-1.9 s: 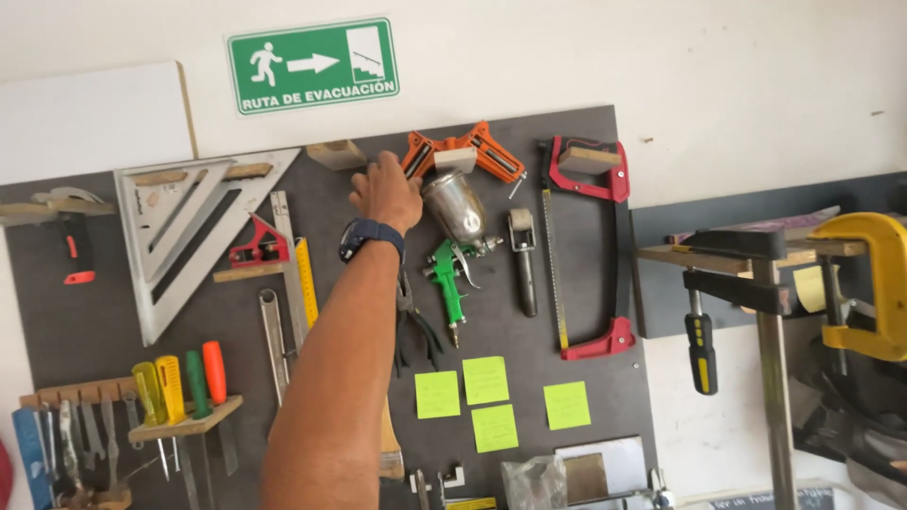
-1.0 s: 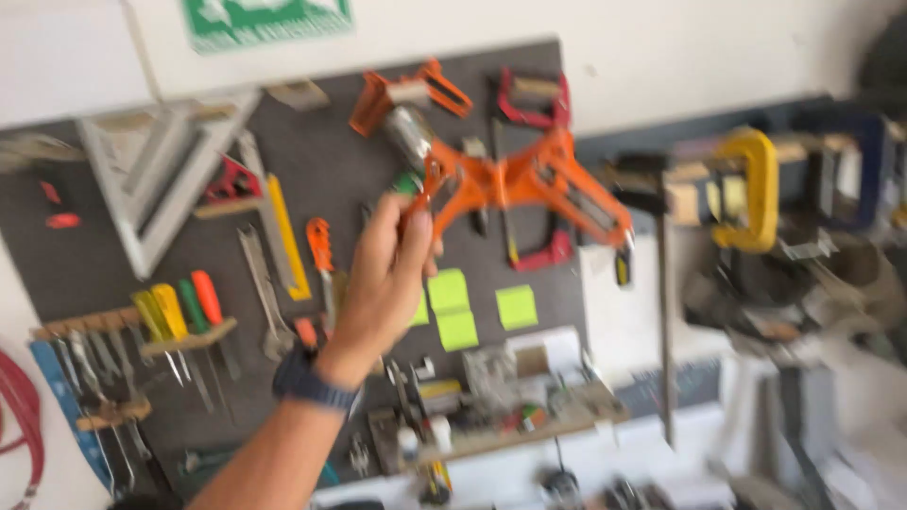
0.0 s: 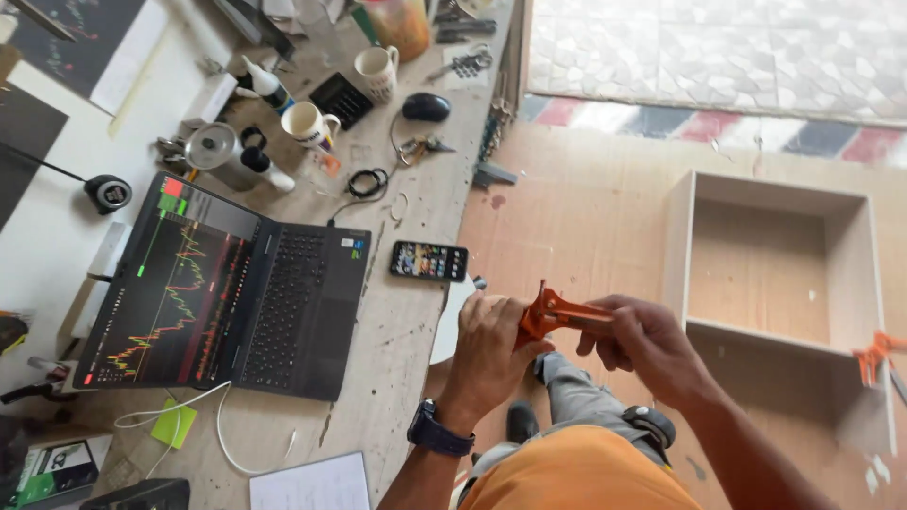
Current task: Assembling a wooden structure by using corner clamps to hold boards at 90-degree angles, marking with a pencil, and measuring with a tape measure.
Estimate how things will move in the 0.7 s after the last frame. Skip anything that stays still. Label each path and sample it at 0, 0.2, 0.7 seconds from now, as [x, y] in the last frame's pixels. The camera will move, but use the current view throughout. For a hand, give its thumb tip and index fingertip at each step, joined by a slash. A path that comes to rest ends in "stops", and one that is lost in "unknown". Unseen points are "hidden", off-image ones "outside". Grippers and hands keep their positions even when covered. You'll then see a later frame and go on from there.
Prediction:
orange corner clamp: [544, 315] [532, 347] [618, 427]
left hand: [552, 347]/[531, 317] [555, 355]/[540, 345] [651, 437]/[637, 423]
right hand: [629, 304]/[575, 315] [684, 365]/[621, 335] outside/[695, 507]

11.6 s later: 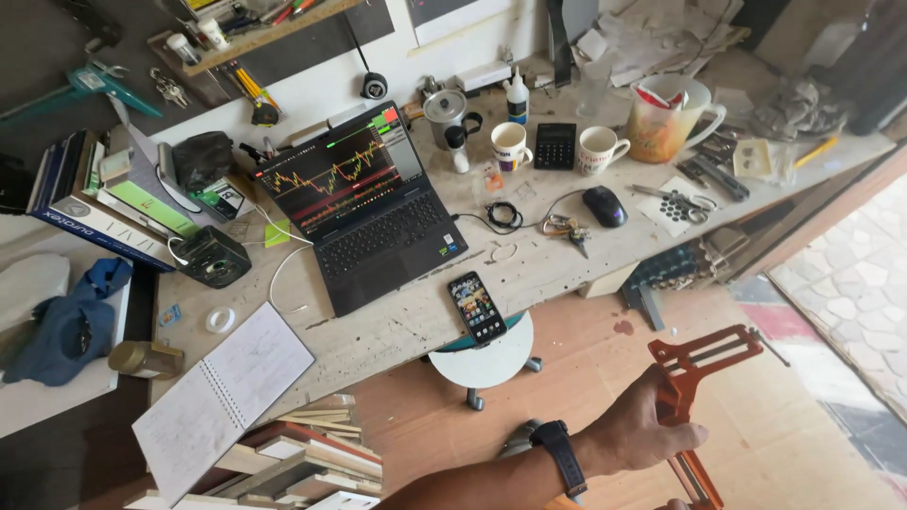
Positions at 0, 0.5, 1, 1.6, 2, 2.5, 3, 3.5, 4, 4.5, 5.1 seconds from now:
orange corner clamp: [677, 401] [683, 274] [575, 267] outside outside outside outside outside outside outside outside
left hand: [703, 424]/[676, 424] [712, 278]/[703, 262] [584, 253]/[586, 258] outside outside outside outside outside outside outside outside

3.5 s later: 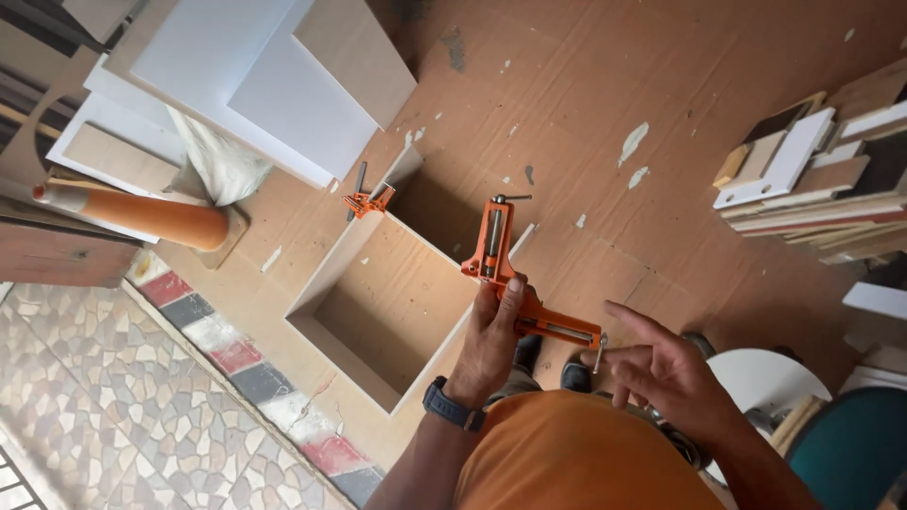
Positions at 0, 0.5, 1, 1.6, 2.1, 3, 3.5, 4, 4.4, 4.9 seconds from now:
orange corner clamp: [510, 293] [566, 308] [598, 313] [603, 313] hidden hidden [464, 368] [482, 303] [478, 297] [473, 280]
left hand: [516, 284]/[526, 298] [560, 291]/[587, 302] [593, 299]/[616, 318] [591, 296]/[579, 304] unknown
right hand: [621, 364]/[611, 302] [681, 414]/[684, 334] [703, 434]/[694, 356] [733, 431]/[723, 406] [768, 449]/[754, 422] [519, 392]/[510, 399] [499, 375]/[498, 376] [508, 299]/[509, 307] [499, 282]/[502, 287] [474, 256]/[476, 257]

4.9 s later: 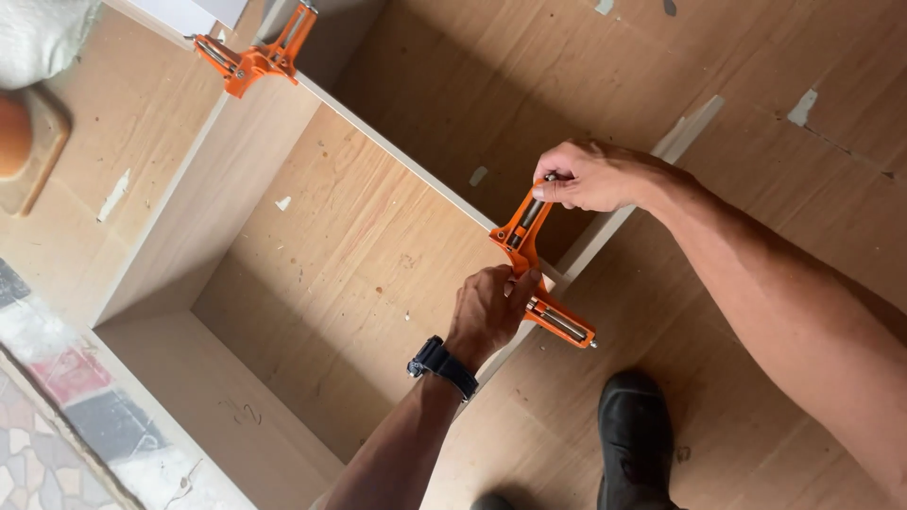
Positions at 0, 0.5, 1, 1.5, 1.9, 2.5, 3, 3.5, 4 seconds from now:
orange corner clamp: [526, 265] [527, 265] [539, 277] stops
left hand: [547, 271]/[525, 294] [544, 278]/[528, 298] [553, 290]/[532, 323] [548, 297]/[531, 312] [548, 295]/[533, 312] [548, 293]/[529, 317] [555, 292]/[528, 313] stops
right hand: [535, 189]/[538, 194] [553, 201]/[555, 204] [566, 213]/[575, 221] [559, 217]/[557, 200] [553, 194]/[557, 187] [549, 165]/[558, 165] [605, 215]/[599, 226] [614, 402]/[601, 327] [598, 397]/[592, 338]

